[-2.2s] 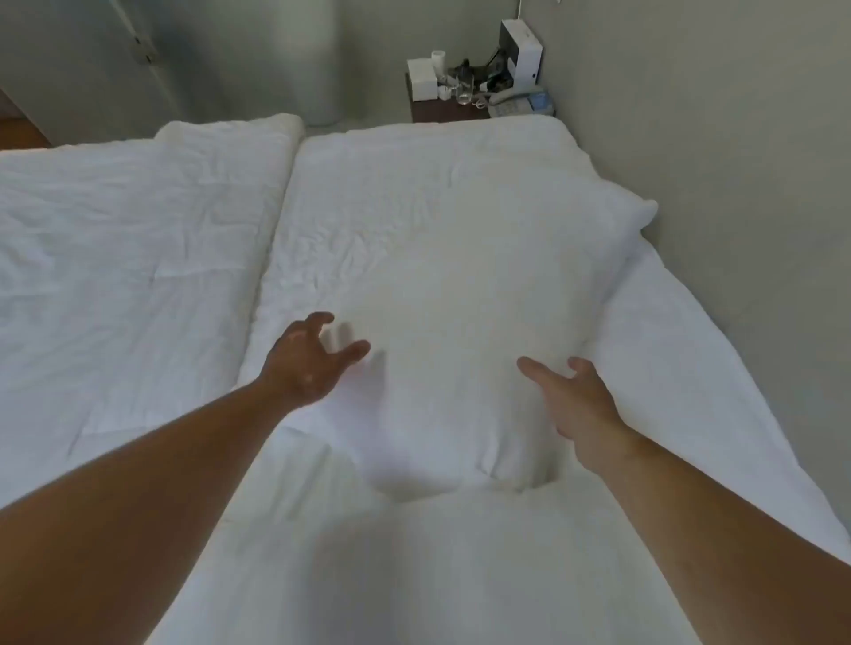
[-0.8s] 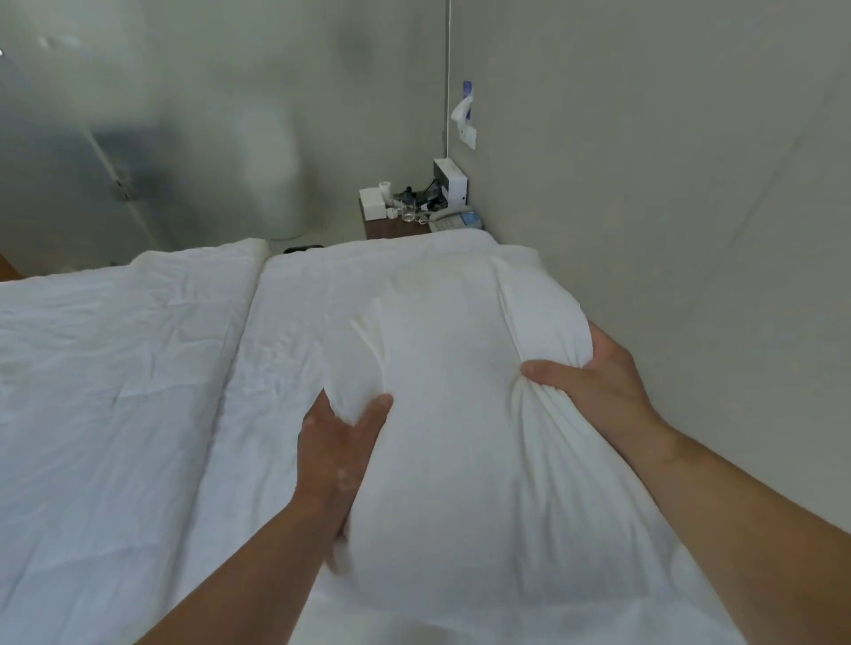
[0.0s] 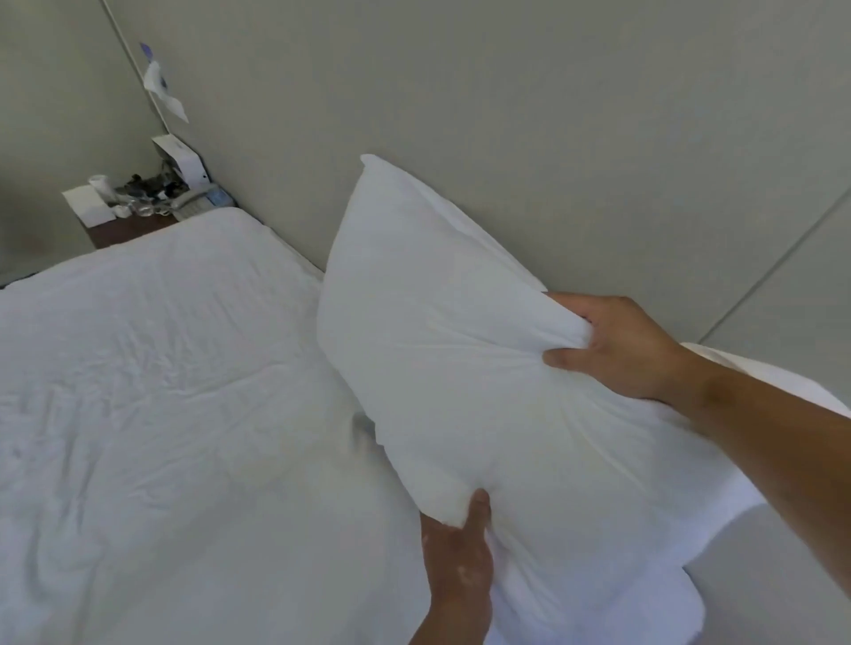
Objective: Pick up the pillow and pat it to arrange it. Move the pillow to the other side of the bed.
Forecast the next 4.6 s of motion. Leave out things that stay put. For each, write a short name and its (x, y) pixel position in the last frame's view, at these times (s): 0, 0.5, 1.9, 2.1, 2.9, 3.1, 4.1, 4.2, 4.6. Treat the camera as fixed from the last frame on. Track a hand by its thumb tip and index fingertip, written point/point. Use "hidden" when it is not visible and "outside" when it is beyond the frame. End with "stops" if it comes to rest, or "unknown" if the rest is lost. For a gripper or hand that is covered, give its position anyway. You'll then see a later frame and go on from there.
white pillow: (512, 406) (535, 448) (563, 454) (548, 466) (522, 462) (520, 460) (504, 410) stops
left hand: (500, 478)/(445, 467) (498, 435)/(459, 392) (484, 324)/(492, 300) (472, 348)/(488, 317) (466, 334)/(484, 309) (462, 333)/(476, 305) outside outside outside
right hand: (544, 361)/(522, 302) (596, 443)/(581, 384) (740, 523)/(755, 471) (689, 526)/(701, 468) (646, 487)/(663, 436) (651, 490)/(669, 437) outside/(428, 577) outside/(387, 596) outside/(209, 584)

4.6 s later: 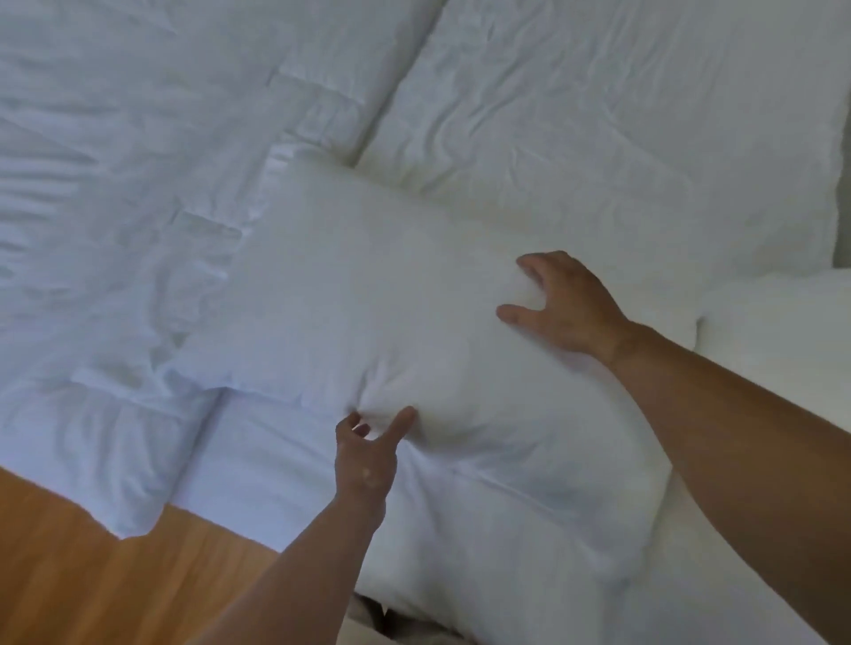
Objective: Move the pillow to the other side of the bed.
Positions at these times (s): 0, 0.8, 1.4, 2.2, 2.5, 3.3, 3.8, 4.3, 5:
white pillow: (445, 339) (424, 335) (348, 398) outside outside outside outside outside outside
left hand: (416, 407)/(365, 408) (431, 403)/(424, 396) (238, 404)/(228, 363) outside unknown
right hand: (500, 315)/(523, 267) (466, 289)/(480, 254) (399, 325)/(435, 258) outside outside outside outside outside outside

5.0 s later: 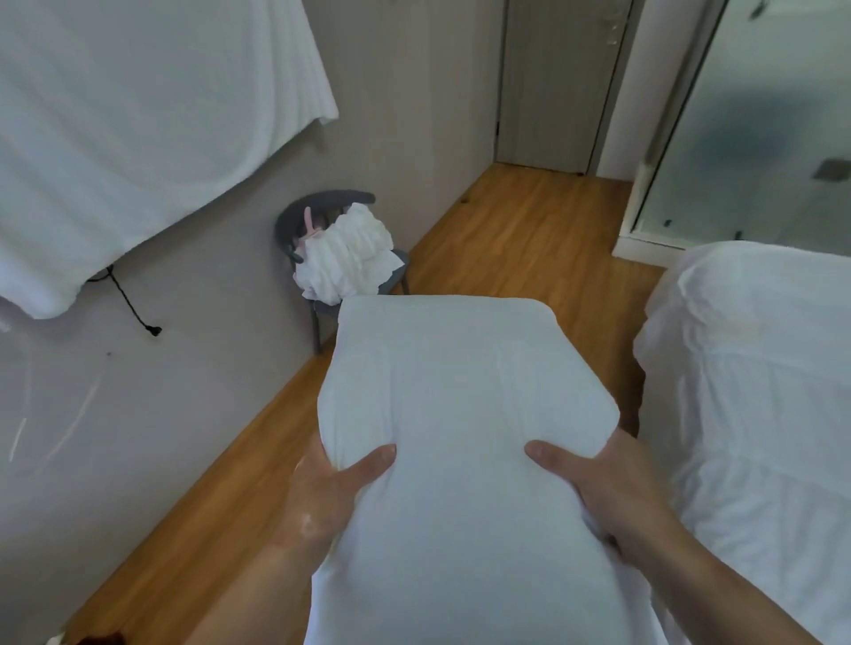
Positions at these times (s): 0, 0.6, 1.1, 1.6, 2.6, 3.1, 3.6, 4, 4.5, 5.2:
white pillow: (465, 468) (554, 256) (610, 181) (644, 128) (745, 79) (801, 84) outside outside outside outside
left hand: (396, 446)/(361, 400) (518, 229)/(486, 226) (589, 148)/(556, 155) (620, 113)/(603, 106) (734, 63)/(732, 72) (797, 73)/(801, 73) outside outside outside outside
right hand: (526, 445)/(564, 405) (594, 244)/(621, 230) (643, 176)/(667, 177) (673, 123)/(693, 119) (769, 78)/(783, 78) (817, 84)/(826, 92) outside outside outside outside

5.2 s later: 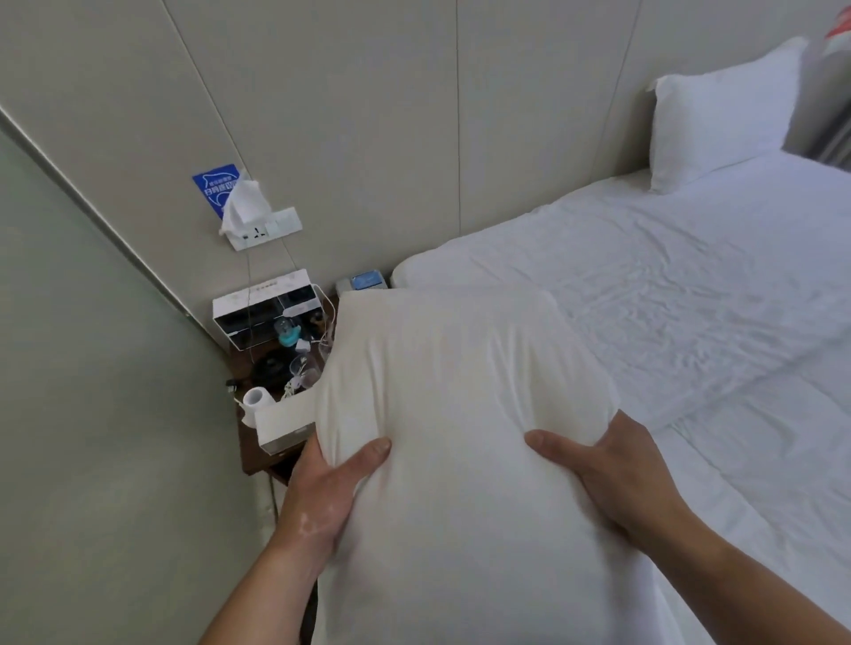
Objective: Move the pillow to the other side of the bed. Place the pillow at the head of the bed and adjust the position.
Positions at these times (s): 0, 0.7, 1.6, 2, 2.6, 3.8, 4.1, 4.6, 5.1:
white pillow: (461, 456) (502, 297) (576, 227) (554, 258) (552, 265) (526, 266) (519, 246) (491, 179) (481, 191)
left hand: (395, 445)/(362, 413) (455, 276)/(443, 261) (556, 193)/(546, 187) (541, 235)/(539, 223) (526, 239)/(507, 240) (489, 264)/(483, 276) (483, 250)/(477, 258) (470, 167)/(456, 180) (456, 180)/(437, 172)
right hand: (529, 438)/(555, 414) (556, 297)/(579, 295) (612, 229)/(631, 237) (571, 269)/(585, 286) (580, 271)/(623, 275) (551, 241)/(549, 236) (558, 219)/(562, 212) (542, 155)/(549, 144) (534, 168)/(531, 147)

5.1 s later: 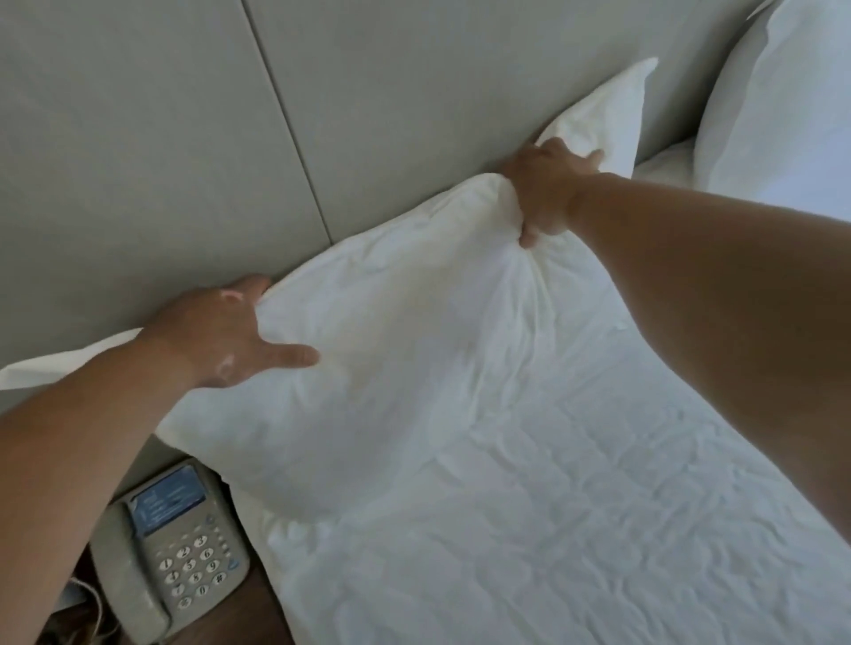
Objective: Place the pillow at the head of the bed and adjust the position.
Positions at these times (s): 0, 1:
left hand: (323, 349)/(272, 283) (281, 331)/(253, 302)
right hand: (524, 252)/(510, 183) (515, 236)/(509, 179)

